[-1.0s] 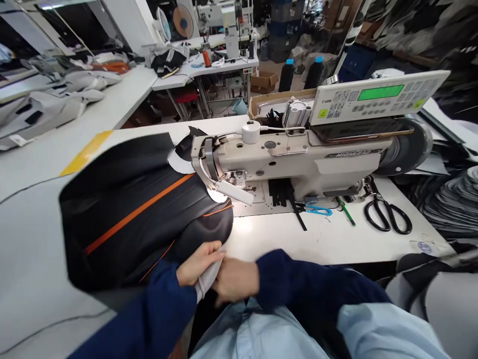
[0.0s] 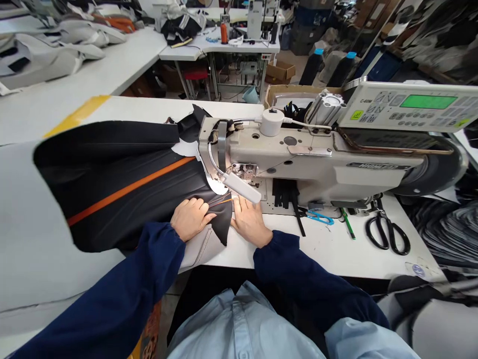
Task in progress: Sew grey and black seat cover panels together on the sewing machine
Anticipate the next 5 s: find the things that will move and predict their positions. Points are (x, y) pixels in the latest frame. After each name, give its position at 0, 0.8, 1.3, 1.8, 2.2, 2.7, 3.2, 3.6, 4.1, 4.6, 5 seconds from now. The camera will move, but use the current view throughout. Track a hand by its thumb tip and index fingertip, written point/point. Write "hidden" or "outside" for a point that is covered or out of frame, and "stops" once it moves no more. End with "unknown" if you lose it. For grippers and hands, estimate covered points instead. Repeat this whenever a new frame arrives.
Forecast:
left hand: (215, 213)/(204, 214) (202, 196)/(196, 201) (217, 195)/(223, 195) (221, 196)/(223, 201) (220, 192)/(221, 196) (221, 200)/(218, 202) (220, 210)/(216, 207) (214, 196)/(224, 193) (219, 193)/(222, 196) stops

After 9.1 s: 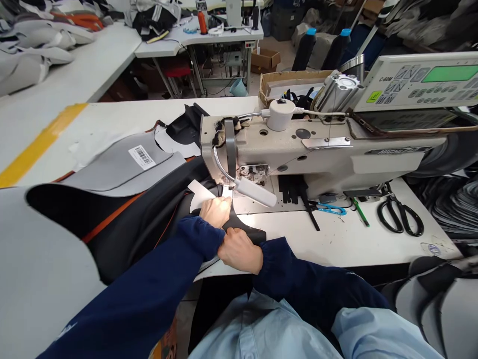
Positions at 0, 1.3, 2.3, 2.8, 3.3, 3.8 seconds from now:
black and grey seat cover with orange stripe: (128, 211) (133, 210) (135, 193) (137, 185) stops
left hand: (228, 204)/(228, 203) (224, 219)/(226, 219) (227, 209)/(230, 211) (228, 202)/(228, 206) (230, 199)/(230, 202) (224, 203)/(226, 203)
right hand: (224, 250)/(227, 254) (227, 261)/(218, 254) (237, 234)/(229, 227) (219, 225)/(218, 224) (219, 234)/(216, 226) (217, 240)/(217, 217)

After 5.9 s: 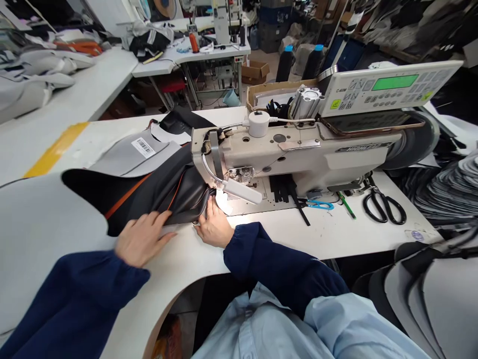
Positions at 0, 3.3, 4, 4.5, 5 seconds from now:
black and grey seat cover with orange stripe: (138, 189) (54, 298) stops
grey panel with black tabs: (452, 299) (122, 254) (140, 240) (174, 240) (167, 239)
right hand: (194, 227)/(200, 210) (188, 224)/(188, 222) (181, 297)/(174, 302) (230, 293)/(236, 284) (380, 209)/(380, 203)

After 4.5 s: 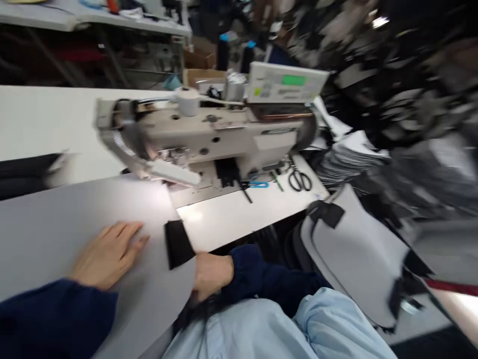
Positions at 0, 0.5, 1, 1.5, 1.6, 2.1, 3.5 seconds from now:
grey panel with black tabs: (93, 249) (81, 251) (87, 279) (95, 280) (98, 278) (97, 275) hidden
large black scissors: (297, 177) (299, 176) (282, 217) (202, 281) (201, 279) (205, 273) (311, 189)
left hand: (142, 235)/(141, 230) (165, 224)/(154, 231) (131, 233)/(130, 255) (142, 230)/(139, 249) (148, 230)/(145, 245) (156, 229)/(152, 245) unknown
right hand: (179, 283)/(186, 273) (298, 182)/(298, 177) (276, 226)/(272, 208) (188, 297)/(188, 263) (189, 294)/(190, 263) (192, 275)/(198, 262) (314, 192)/(314, 184)

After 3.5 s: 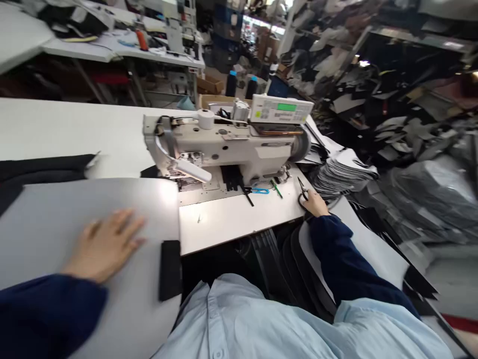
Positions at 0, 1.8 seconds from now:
black and grey seat cover with orange stripe: (26, 175) outside
large black scissors: (305, 195) (295, 193)
right hand: (309, 200)/(309, 193) (161, 276)/(161, 300)

